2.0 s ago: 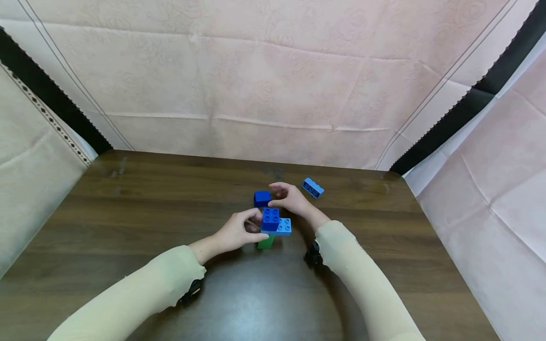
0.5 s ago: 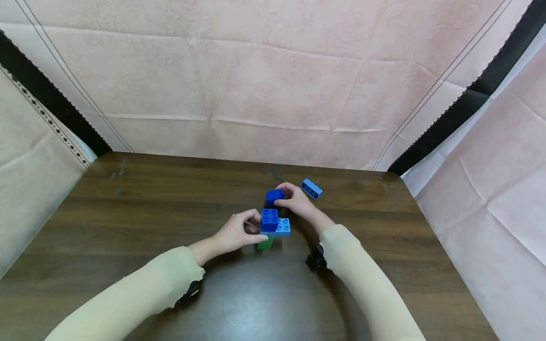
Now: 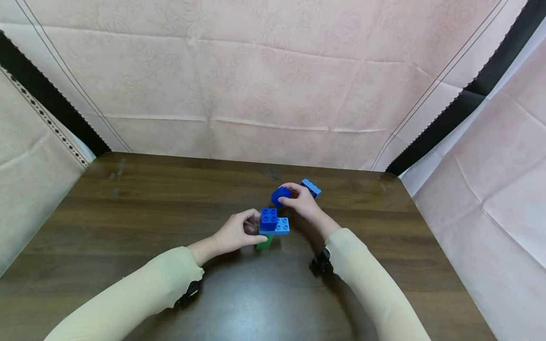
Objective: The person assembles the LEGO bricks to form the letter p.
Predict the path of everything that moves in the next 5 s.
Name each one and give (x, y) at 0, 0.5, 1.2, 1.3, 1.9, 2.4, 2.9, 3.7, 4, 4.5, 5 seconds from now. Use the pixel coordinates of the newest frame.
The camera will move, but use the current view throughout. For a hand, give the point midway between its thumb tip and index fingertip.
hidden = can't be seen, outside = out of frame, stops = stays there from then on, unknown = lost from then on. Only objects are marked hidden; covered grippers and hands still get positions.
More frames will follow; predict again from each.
dark blue square brick: (281, 197) (290, 198) (295, 199) (296, 201) (292, 212) (290, 214) stops
right hand: (278, 193) (286, 194) (291, 197) (293, 199) (286, 211) (284, 213) (283, 214) (284, 215) (286, 215) (317, 182) (316, 183)

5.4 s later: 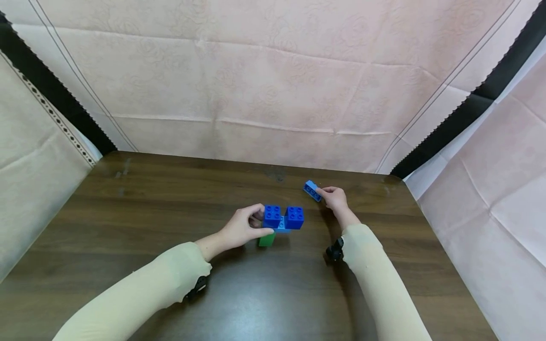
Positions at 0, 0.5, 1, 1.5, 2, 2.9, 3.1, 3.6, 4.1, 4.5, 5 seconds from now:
light blue long brick: (313, 191) (314, 192) (321, 193) (324, 191) (321, 191) (310, 189) (308, 188) (298, 194) (287, 201) (283, 206) (282, 210)
right hand: (317, 190) (316, 193) (321, 193) (322, 192) (319, 191) (309, 189) (307, 188) (296, 193) (285, 200) (281, 204) (280, 208)

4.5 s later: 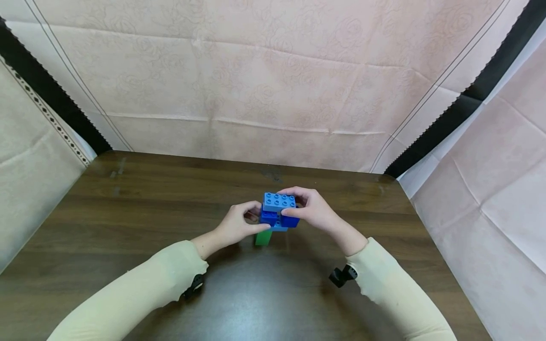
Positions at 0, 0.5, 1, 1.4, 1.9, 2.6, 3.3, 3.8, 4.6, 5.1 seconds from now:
left hand: (267, 219) (267, 218) (267, 218) (267, 219) (267, 219) (267, 219) (266, 218) (266, 219) (267, 219) (259, 233)

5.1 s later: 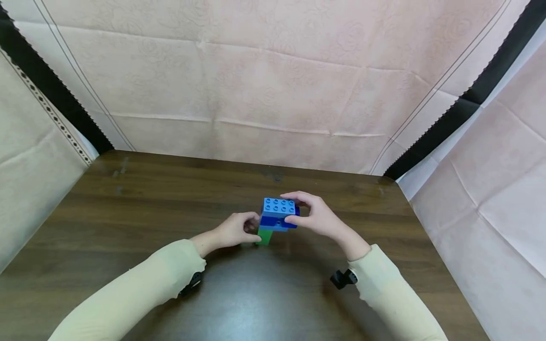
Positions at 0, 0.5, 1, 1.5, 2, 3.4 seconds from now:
dark blue square brick: (291, 221) (293, 219) (295, 210) (298, 198) (301, 191) (289, 201)
light blue long brick: (279, 207) (280, 206) (281, 195) (286, 181) (290, 175) (278, 189)
green and blue brick stack: (268, 228) (270, 228) (272, 221) (275, 212) (279, 205) (272, 214)
left hand: (260, 233) (259, 237) (265, 233) (266, 226) (269, 219) (266, 229)
right hand: (281, 208) (284, 207) (287, 195) (293, 182) (296, 178) (286, 192)

